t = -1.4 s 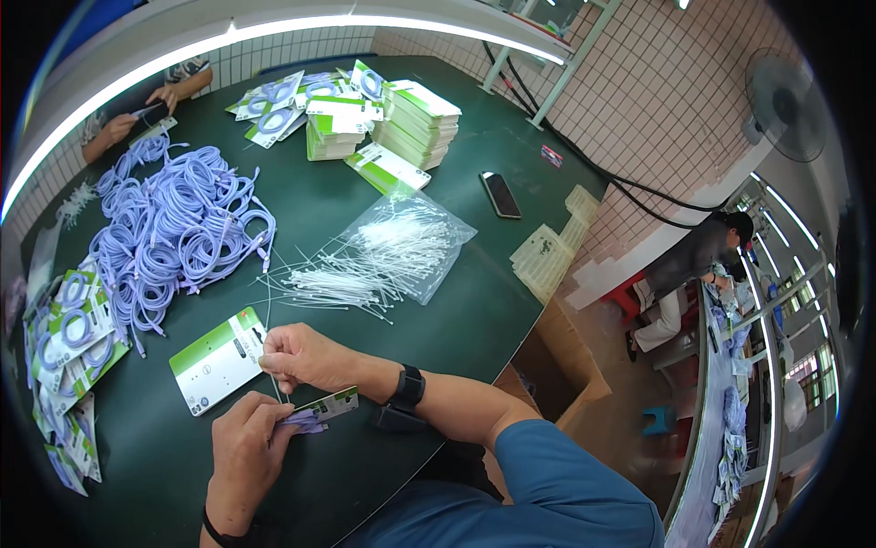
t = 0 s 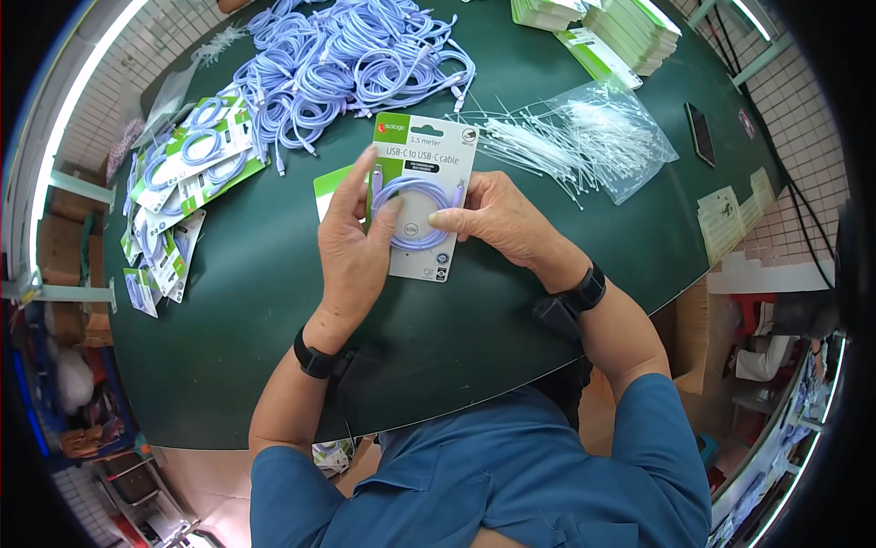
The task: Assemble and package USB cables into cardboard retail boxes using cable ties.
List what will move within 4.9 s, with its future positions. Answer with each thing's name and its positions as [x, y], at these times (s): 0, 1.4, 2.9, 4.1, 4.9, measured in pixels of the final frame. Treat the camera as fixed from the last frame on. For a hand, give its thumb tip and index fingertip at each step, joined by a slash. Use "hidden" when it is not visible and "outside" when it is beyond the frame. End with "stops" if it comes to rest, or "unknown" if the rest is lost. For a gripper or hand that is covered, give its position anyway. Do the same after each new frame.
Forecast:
green and white retail card with coiled purple USB cable: [420, 199] [427, 203] [419, 198] [397, 202] [409, 209]
left hand: [404, 202]/[392, 169] [406, 201]/[400, 171] [389, 193]/[326, 136] [381, 202]/[377, 181] [363, 200]/[392, 203]
right hand: [433, 218]/[423, 204] [437, 190]/[427, 178] [447, 199]/[446, 167] [508, 165]/[515, 159] [497, 174]/[509, 168]

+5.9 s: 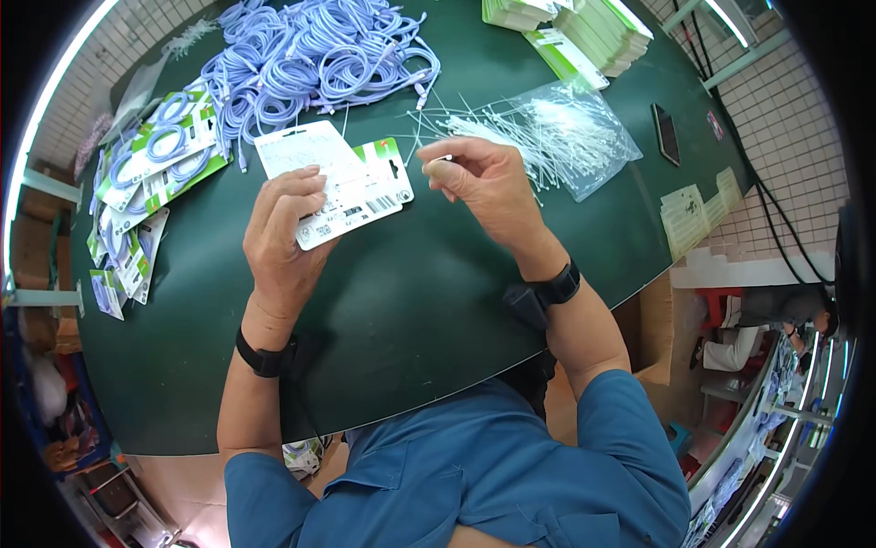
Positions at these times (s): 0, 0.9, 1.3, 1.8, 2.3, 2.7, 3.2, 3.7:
white cable tie: [438, 160] [455, 209] [430, 226] [416, 222] [417, 223] [406, 239] [426, 234] [417, 248]
left hand: [351, 212]/[317, 202] [360, 220]/[332, 212] [356, 226]/[336, 217] [357, 225]/[340, 220] [361, 228]/[346, 223] [364, 228]/[348, 223] [368, 232]/[348, 232] [377, 239]/[354, 251]
right hand: [431, 166]/[420, 153] [432, 200]/[431, 190] [412, 230]/[411, 215] [402, 229]/[404, 213] [400, 231]/[404, 215] [394, 238]/[397, 227] [397, 240]/[408, 227] [393, 250]/[401, 240]

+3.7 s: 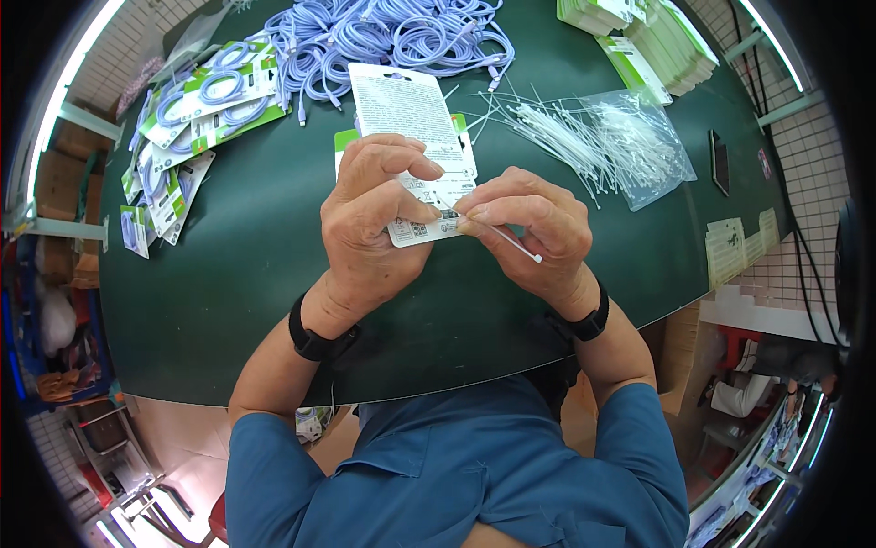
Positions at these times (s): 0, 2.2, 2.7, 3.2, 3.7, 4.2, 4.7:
green and white retail card with coiled purple USB cable: [412, 153] [411, 164] [408, 165] [407, 165] [406, 170] [410, 173] [421, 179]
white cable tie: [487, 225] [492, 234] [487, 242] [488, 248] [486, 240] [497, 220] [479, 210]
right hand: [461, 224]/[475, 213] [463, 229]/[481, 222] [460, 236]/[482, 230] [457, 244]/[481, 233] [456, 237]/[480, 224] [464, 217]/[487, 203] [459, 220]/[467, 210]

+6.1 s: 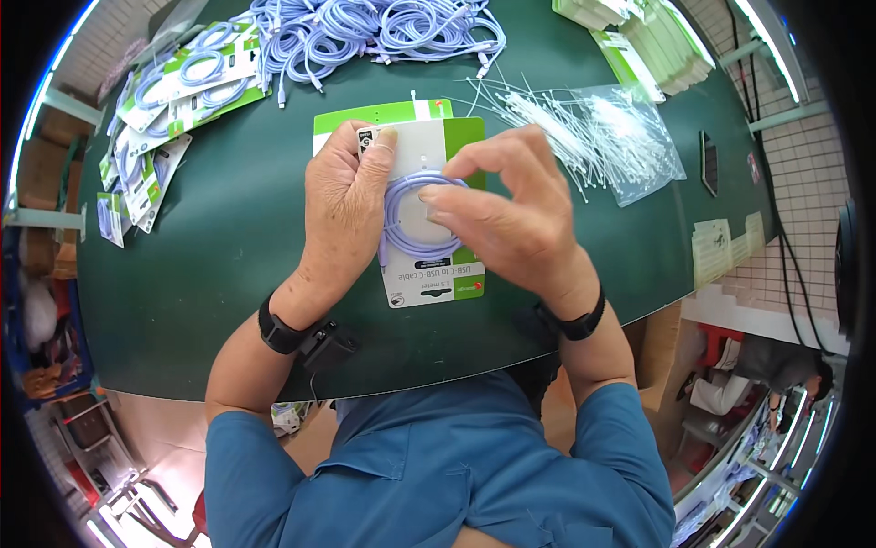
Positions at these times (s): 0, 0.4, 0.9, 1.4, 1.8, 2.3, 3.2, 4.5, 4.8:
green and white retail card with coiled purple USB cable: [424, 212] [428, 213] [439, 188] [430, 177] [431, 178] [436, 182] [434, 184] [449, 207] [446, 203]
white cable tie: [426, 199] [431, 196] [443, 185] [443, 195] [447, 199] [425, 219] [425, 227] [452, 177] [458, 177]
left hand: [383, 132]/[398, 145] [408, 151]/[414, 141] [430, 175]/[427, 136] [410, 156]/[409, 121] [411, 155]/[411, 120] [418, 163]/[418, 129] [416, 166]/[419, 129] [436, 186]/[435, 150] [433, 183]/[430, 148]
right hand: [451, 202]/[448, 189] [439, 202]/[446, 197] [447, 191]/[463, 188] [437, 237]/[464, 237] [445, 251]/[473, 243] [430, 227]/[439, 226] [432, 218]/[429, 215] [463, 185]/[457, 176] [464, 194]/[462, 187]

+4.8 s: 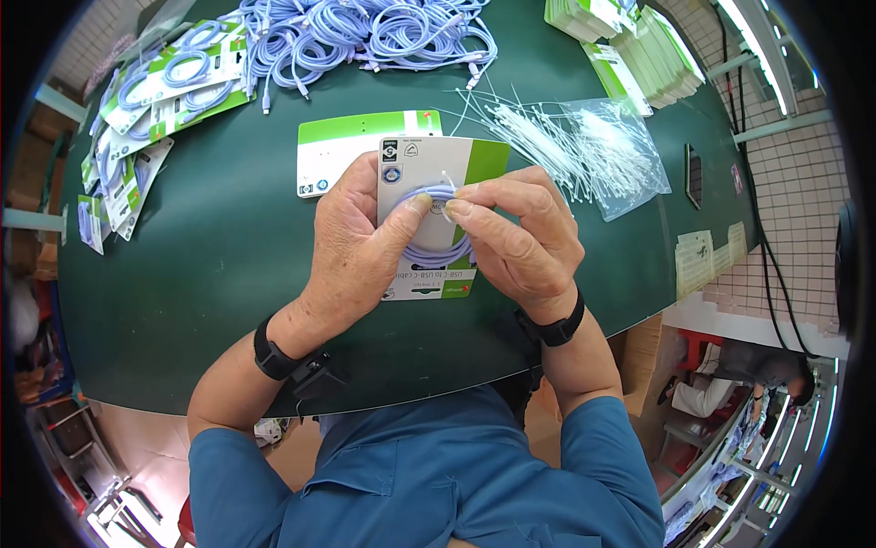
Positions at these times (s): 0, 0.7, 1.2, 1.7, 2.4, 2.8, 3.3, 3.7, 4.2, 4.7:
green and white retail card with coiled purple USB cable: [437, 219] [437, 217] [438, 220] [436, 222] [432, 226] [451, 236] [449, 241] stops
white cable tie: [450, 195] [450, 191] [446, 195] [450, 207] [438, 211] [456, 231] [456, 240] [456, 239] [448, 232] [443, 233]
left hand: [424, 198]/[421, 161] [424, 200]/[421, 162] [426, 202]/[421, 163] [437, 210]/[425, 174] [432, 212]/[423, 171] [450, 233]/[434, 183] [448, 239]/[433, 187] [450, 238]/[432, 186] [452, 245]/[416, 139] [446, 251]/[436, 185]
right hand: [456, 210]/[456, 206] [455, 204]/[455, 199] [456, 199]/[458, 196] [462, 200]/[457, 195] [508, 153]/[515, 135] [474, 192]/[452, 189] [470, 204]/[450, 196] [471, 197]/[456, 195] [447, 177]/[449, 182] [438, 180]/[444, 186]

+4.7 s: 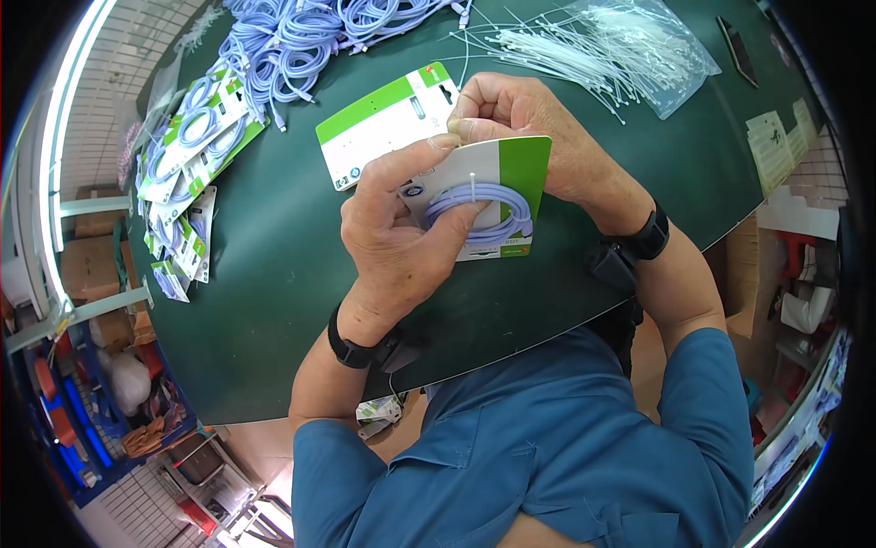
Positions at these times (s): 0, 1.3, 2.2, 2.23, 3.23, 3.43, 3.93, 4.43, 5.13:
green and white retail card with coiled purple USB cable: [474, 199] [493, 228] [440, 187] [438, 186] [458, 130] [457, 141] [457, 140] [462, 145] [431, 120]
white cable tie: [472, 186] [490, 152] [426, 157] [425, 158] [456, 73] [441, 90] [435, 97] [453, 92] [473, 73]
left hand: [481, 203]/[437, 143] [498, 217]/[477, 167] [437, 165]/[368, 93] [436, 164]/[367, 94] [455, 177]/[414, 121] [469, 193]/[475, 168] [476, 190]/[469, 171] [486, 178]/[485, 160] [398, 159]/[383, 117]
right hand: [450, 135]/[462, 137] [469, 109]/[475, 119] [455, 150]/[438, 124] [452, 159]/[434, 129] [475, 82]/[470, 63] [462, 91]/[461, 71] [452, 100]/[459, 89] [462, 90]/[457, 89] [508, 50]/outside

